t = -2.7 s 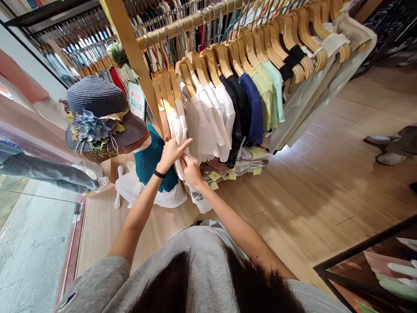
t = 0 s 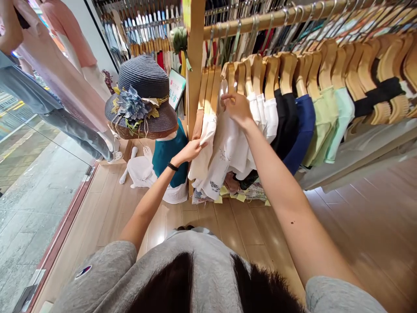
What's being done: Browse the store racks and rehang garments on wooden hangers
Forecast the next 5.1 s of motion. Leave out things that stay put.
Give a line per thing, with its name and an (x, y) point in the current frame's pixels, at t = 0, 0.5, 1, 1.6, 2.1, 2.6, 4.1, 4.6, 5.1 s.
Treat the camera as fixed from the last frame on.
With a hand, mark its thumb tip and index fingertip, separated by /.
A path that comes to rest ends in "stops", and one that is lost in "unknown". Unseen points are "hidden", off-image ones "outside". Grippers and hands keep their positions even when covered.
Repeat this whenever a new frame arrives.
white embroidered top on wooden hanger: (218, 143) (227, 143) (231, 144) (224, 142) (226, 155) (230, 185) (311, 265) (314, 249) (295, 240)
cream top on wooden hanger: (205, 143) (216, 148) (211, 144) (205, 139) (205, 140) (208, 134) (221, 148) stops
left hand: (206, 143)/(203, 149) (217, 152)/(223, 144) unknown
right hand: (227, 99)/(221, 100) (216, 100)/(219, 103) (221, 96)/(224, 102) (222, 93)/(226, 100) (227, 116)/(231, 121) (236, 158)/(242, 166) (338, 293)/(356, 306) (334, 277)/(360, 288) (327, 265)/(341, 276)

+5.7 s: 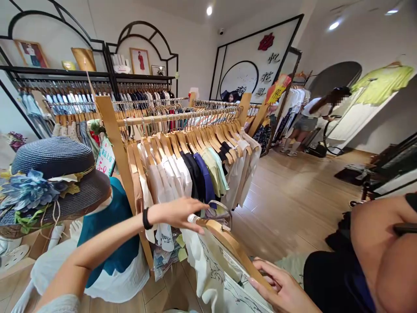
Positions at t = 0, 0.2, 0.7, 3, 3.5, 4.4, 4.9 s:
white embroidered top on wooden hanger: (225, 274) (227, 278) (209, 287) (162, 273) (158, 277) (162, 278) (162, 275)
left hand: (203, 237)/(213, 211) (224, 255)/(223, 239) (219, 260)/(200, 257) (163, 251)/(157, 251) (160, 251)/(154, 250) (163, 254)/(158, 252) (162, 256)/(157, 254)
right hand: (244, 279)/(250, 283) (250, 283)/(258, 288) (233, 231)/(224, 221) (148, 155)/(151, 158) (159, 152)/(159, 151) (162, 150)/(161, 146) (167, 146)/(165, 146)

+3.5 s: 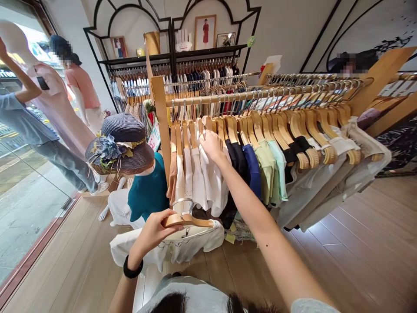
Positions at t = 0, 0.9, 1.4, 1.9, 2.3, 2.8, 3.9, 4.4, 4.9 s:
white embroidered top on wooden hanger: (176, 242) (179, 244) (180, 243) (181, 242) (183, 242) (182, 242) (185, 240) stops
right hand: (202, 138)/(203, 136) (206, 135)/(206, 132) (213, 133)/(210, 132) (209, 138)/(212, 135) (208, 139)/(210, 136) (218, 133)/(221, 126) (220, 136)/(223, 132) (219, 134)/(219, 133) (227, 134)/(229, 127)

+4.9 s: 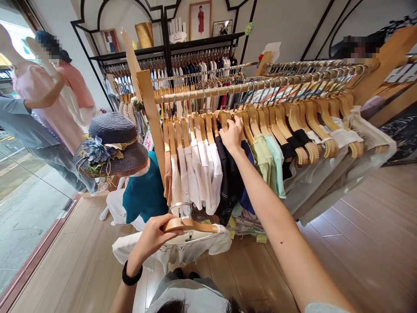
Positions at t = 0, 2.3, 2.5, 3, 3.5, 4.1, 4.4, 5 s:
white embroidered top on wooden hanger: (179, 245) (164, 243) (161, 244) (160, 243) (160, 243) (160, 244) (160, 244) (163, 241)
left hand: (182, 230)/(179, 226) (164, 229)/(163, 225) stops

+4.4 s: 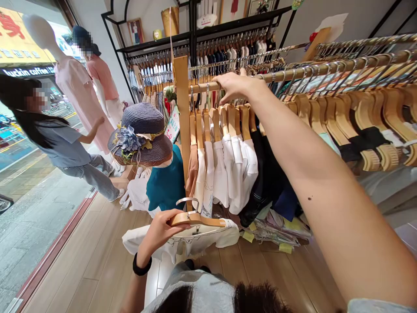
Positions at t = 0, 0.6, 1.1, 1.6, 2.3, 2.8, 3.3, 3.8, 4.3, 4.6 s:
white embroidered top on wooden hanger: (189, 238) (192, 236) (194, 234) (196, 233) (204, 235) (204, 236) (199, 239) (207, 245) (202, 236) (202, 229)
left hand: (188, 225)/(187, 220) (190, 223)/(189, 219) (193, 222)/(192, 217) (194, 220)/(192, 216) (204, 222)/(200, 218) (205, 223)/(200, 220) (204, 228)/(199, 223) (210, 230)/(206, 226) (203, 224)/(199, 221) (204, 220)/(201, 218)
right hand: (218, 106)/(211, 82) (220, 105)/(214, 69) (223, 106)/(219, 76) (229, 106)/(223, 73) (233, 115)/(231, 112) (242, 113)/(237, 109) (287, 153)/(287, 144) (284, 149)/(281, 141) (255, 101)/(250, 70) (252, 103)/(245, 78)

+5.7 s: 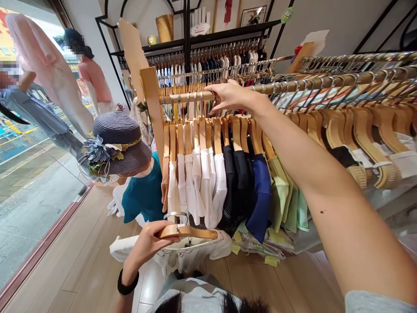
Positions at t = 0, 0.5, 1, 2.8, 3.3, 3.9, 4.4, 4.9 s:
white embroidered top on wooden hanger: (179, 248) (190, 231) (196, 233) (210, 237) (230, 252) (287, 276) (270, 267) (271, 264)
left hand: (178, 237)/(177, 231) (189, 196)/(186, 180) (198, 195)/(195, 177) (206, 205)/(199, 185) (224, 223)/(209, 196) (264, 244)/(235, 211) (258, 241)/(233, 208) (254, 239)/(233, 206)
right hand: (208, 113)/(203, 91) (217, 111)/(216, 94) (228, 109)/(225, 90) (242, 111)/(241, 88) (244, 114)/(243, 92) (261, 115)/(246, 99) (270, 112)/(270, 98) (273, 108)/(269, 93)

